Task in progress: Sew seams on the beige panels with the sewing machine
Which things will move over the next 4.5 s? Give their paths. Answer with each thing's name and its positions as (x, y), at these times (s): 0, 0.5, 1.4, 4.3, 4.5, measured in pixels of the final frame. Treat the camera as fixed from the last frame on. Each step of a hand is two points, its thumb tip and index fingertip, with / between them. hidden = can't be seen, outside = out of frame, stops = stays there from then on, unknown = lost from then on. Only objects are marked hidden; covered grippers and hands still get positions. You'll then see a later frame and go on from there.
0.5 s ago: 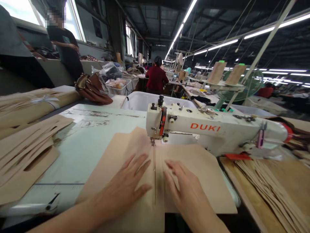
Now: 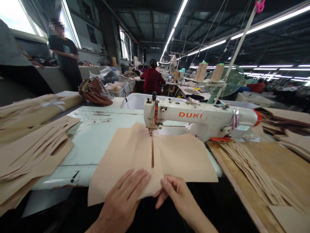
beige fabric panel with zipper: (153, 159) (152, 152) (148, 153) (150, 143) (150, 138)
left hand: (134, 188)/(151, 175) (137, 147)/(145, 141) (138, 151)/(146, 147) unknown
right hand: (160, 178)/(155, 190) (164, 176)/(154, 169) (155, 177)/(146, 173) (159, 146)/(149, 141) (159, 143)/(149, 138)

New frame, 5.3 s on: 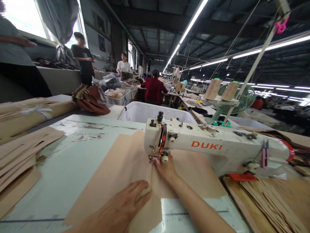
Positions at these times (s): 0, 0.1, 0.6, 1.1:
beige fabric panel with zipper: (150, 173) (149, 172) (148, 163) (148, 161)
left hand: outside/(153, 196) (138, 229)/(153, 197) (140, 216)/(153, 177) (146, 202)/(154, 173)
right hand: (158, 160)/(156, 156) (159, 166)/(155, 166) (162, 171)/(152, 166) (162, 173)/(151, 168)

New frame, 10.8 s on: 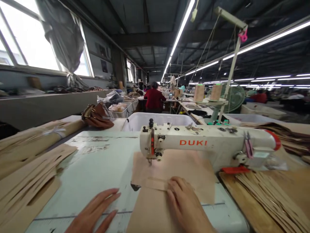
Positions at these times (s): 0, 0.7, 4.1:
beige fabric panel with zipper: (167, 186) (167, 180) (166, 168)
right hand: (171, 192)/(166, 185) (157, 206)/(154, 192) (163, 173)/(164, 179)

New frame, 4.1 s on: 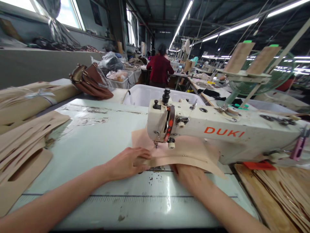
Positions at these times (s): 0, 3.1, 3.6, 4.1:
beige fabric panel with zipper: (177, 155) (175, 150) stops
left hand: (149, 165)/(153, 156) (154, 174)/(159, 151) (154, 174)/(159, 151) (150, 173)/(157, 154)

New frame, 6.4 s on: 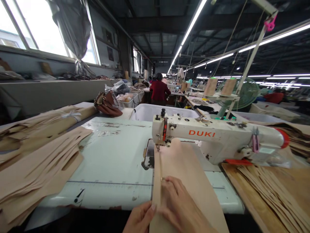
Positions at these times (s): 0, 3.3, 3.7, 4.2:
beige fabric panel with zipper: (178, 181) (173, 156) (174, 164) (173, 159)

